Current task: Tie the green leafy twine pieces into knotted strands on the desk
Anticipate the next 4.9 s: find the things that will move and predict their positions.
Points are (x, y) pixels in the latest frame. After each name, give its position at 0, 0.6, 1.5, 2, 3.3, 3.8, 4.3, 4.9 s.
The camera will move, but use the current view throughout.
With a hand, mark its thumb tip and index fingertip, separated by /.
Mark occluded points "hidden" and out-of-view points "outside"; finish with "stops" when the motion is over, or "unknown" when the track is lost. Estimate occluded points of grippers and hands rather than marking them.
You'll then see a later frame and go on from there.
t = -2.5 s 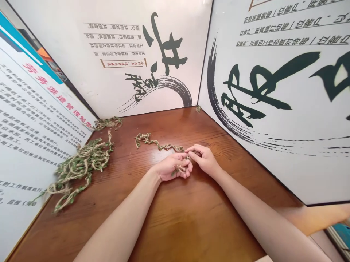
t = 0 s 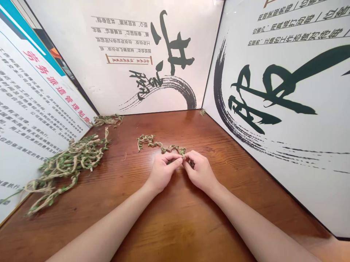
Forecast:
left hand: (182, 159)/(183, 161) (182, 165)/(186, 166) (183, 163)/(183, 169) (182, 158)/(181, 165) (181, 158)/(181, 163) (182, 159)/(182, 164) (182, 157)/(180, 164) (181, 162)/(179, 169)
right hand: (184, 160)/(182, 164) (185, 167)/(182, 149) (186, 159)/(183, 159) (185, 160)/(181, 164) (183, 162)/(184, 163) (186, 161)/(185, 161) (185, 161)/(182, 160) (186, 165)/(188, 167)

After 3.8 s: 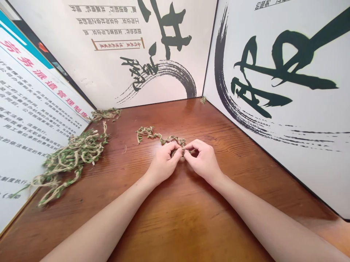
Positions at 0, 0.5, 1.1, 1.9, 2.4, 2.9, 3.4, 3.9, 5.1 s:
green leafy twine strand: (164, 140) (164, 140) (163, 141) (164, 141) (163, 142) (167, 147) (170, 143) (182, 144) (191, 133)
left hand: (181, 149)/(182, 155) (180, 148)/(179, 154) (180, 152)/(178, 159) (181, 156)/(178, 158) (181, 155)/(178, 159) (180, 155)/(177, 158) (174, 151)/(173, 156) (163, 143)/(164, 152) (159, 142)/(159, 151)
right hand: (186, 151)/(184, 151) (184, 151)/(181, 151) (185, 155)/(187, 157) (189, 154)/(184, 151) (183, 154)/(183, 146) (189, 158)/(184, 145) (191, 151)/(186, 140) (202, 149)/(198, 141) (210, 130)/(221, 121)

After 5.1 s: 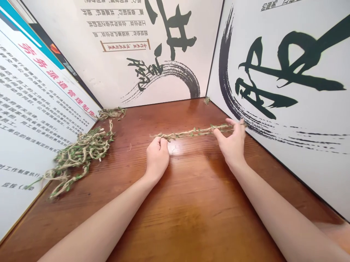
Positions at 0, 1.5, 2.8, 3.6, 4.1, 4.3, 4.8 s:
green leafy twine strand: (195, 132) (201, 128) (203, 129) (204, 128) (204, 129) (204, 129) (201, 132)
left hand: (163, 140)/(164, 149) (173, 140)/(174, 149) (183, 150)/(178, 159) (180, 147)/(181, 145) (180, 146)/(184, 140) (175, 143)/(179, 144) (173, 138)/(175, 144)
right hand: (213, 129)/(224, 121) (176, 141)/(172, 146) (194, 135)/(193, 139) (196, 132)/(194, 137) (182, 138)/(180, 141) (191, 137)/(192, 148) (179, 147)/(176, 143)

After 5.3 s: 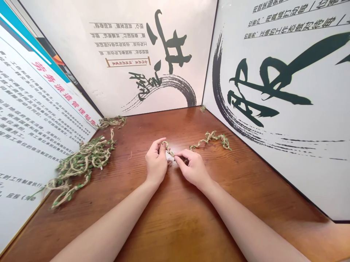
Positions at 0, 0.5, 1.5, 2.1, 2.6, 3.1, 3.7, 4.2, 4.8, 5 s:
green leafy twine strand: (198, 144) (202, 144) (204, 143) (204, 144) (206, 144) (207, 144) (205, 147) (201, 149) (197, 149) (196, 148)
left hand: (166, 142)/(166, 140) (178, 149)/(177, 149) (178, 150)/(178, 152) (178, 151)/(179, 151) (179, 153)/(181, 154) (180, 155)/(182, 157) (176, 152)/(179, 153) (174, 150)/(175, 151) (172, 148)/(172, 150) (171, 148)/(172, 150)
right hand: (176, 157)/(173, 159) (178, 154)/(175, 155) (184, 154)/(185, 148) (181, 151)/(179, 149) (183, 148)/(183, 150) unknown

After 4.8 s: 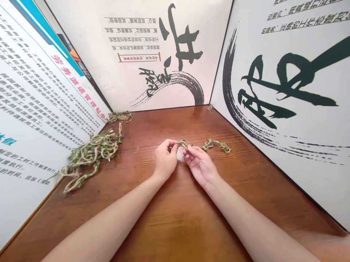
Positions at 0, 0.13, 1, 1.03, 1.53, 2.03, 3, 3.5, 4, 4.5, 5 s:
green leafy twine strand: (203, 147) (203, 146) (201, 145) (201, 145) (191, 147) (185, 147) (188, 144) (203, 145) (197, 147) (195, 144) (192, 144)
left hand: (178, 145)/(178, 147) (177, 144)/(178, 146) (178, 144)/(178, 146) (178, 144)/(178, 146) (174, 143)/(174, 145) (171, 141)/(170, 143) (164, 140)/(164, 142) (162, 141)/(161, 143) (162, 139)/(162, 140) (179, 143)/(179, 145) (191, 152)/(190, 154)
right hand: (187, 147)/(192, 149) (187, 147)/(191, 148) (190, 148)/(193, 144) (191, 147)/(193, 143) (194, 146)/(195, 149) (188, 145)/(182, 154) unknown

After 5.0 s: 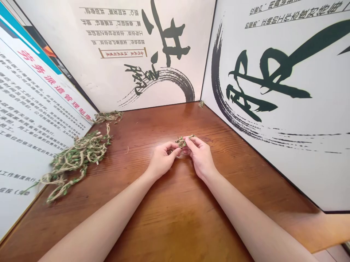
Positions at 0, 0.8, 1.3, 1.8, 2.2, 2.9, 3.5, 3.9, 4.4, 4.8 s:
green leafy twine strand: (182, 142) (187, 141) (191, 142) (192, 144) (182, 144) (181, 148) (180, 145) stops
left hand: (182, 150)/(181, 151) (183, 155)/(180, 158) (182, 156)/(180, 159) (183, 158)/(181, 162) (171, 150)/(173, 142) (173, 145)/(176, 146) (158, 137)/(159, 138) (166, 139)/(166, 140) (177, 148)/(179, 150) (179, 147)/(179, 153)
right hand: (185, 137)/(183, 139) (191, 134)/(189, 138) (194, 133)/(193, 136) (195, 134)/(195, 136) (186, 137)/(186, 139) (184, 148)/(183, 140) (178, 149)/(176, 153) (175, 150)/(173, 149) (179, 147)/(177, 147) (180, 148)/(182, 142)

